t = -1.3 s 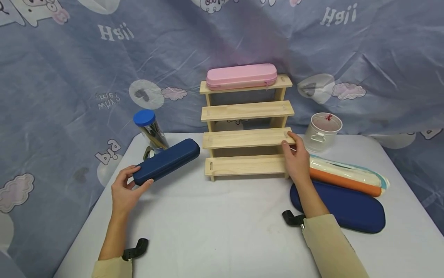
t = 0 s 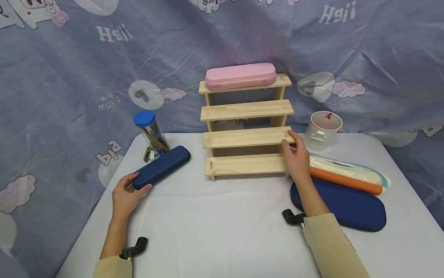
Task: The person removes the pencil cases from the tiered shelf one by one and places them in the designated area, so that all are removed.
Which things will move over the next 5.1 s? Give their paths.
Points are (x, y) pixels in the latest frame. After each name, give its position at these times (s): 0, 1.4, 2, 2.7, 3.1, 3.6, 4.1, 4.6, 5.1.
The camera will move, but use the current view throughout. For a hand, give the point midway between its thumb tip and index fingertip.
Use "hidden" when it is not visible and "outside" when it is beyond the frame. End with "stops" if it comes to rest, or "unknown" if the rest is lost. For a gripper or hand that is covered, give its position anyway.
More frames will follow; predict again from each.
left hand: (148, 179) (153, 161) (171, 137) (183, 116) (186, 104) (196, 94) (202, 82) (207, 78) (217, 80)

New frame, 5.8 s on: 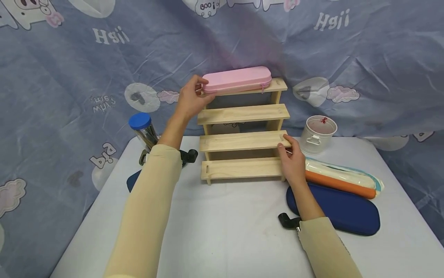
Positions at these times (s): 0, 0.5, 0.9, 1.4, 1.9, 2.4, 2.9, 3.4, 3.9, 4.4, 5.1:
pink pencil case: (237, 80) (236, 80) (236, 83) (232, 87) (229, 92) (229, 101) (224, 112) (219, 126) (215, 135) (213, 144) (202, 164)
left hand: (216, 89) (217, 89) (217, 92) (213, 95) (207, 104) (205, 113) (199, 126) (195, 139) (190, 148) (189, 157) (177, 180)

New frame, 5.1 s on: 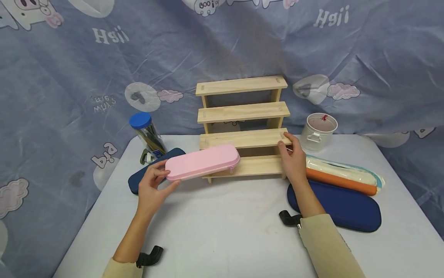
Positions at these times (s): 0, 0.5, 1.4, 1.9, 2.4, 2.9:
pink pencil case: (203, 162) (191, 171) (164, 177) (160, 184) (161, 189) (162, 191)
left hand: (178, 179) (168, 189) (144, 198) (142, 205) (144, 209) (143, 212)

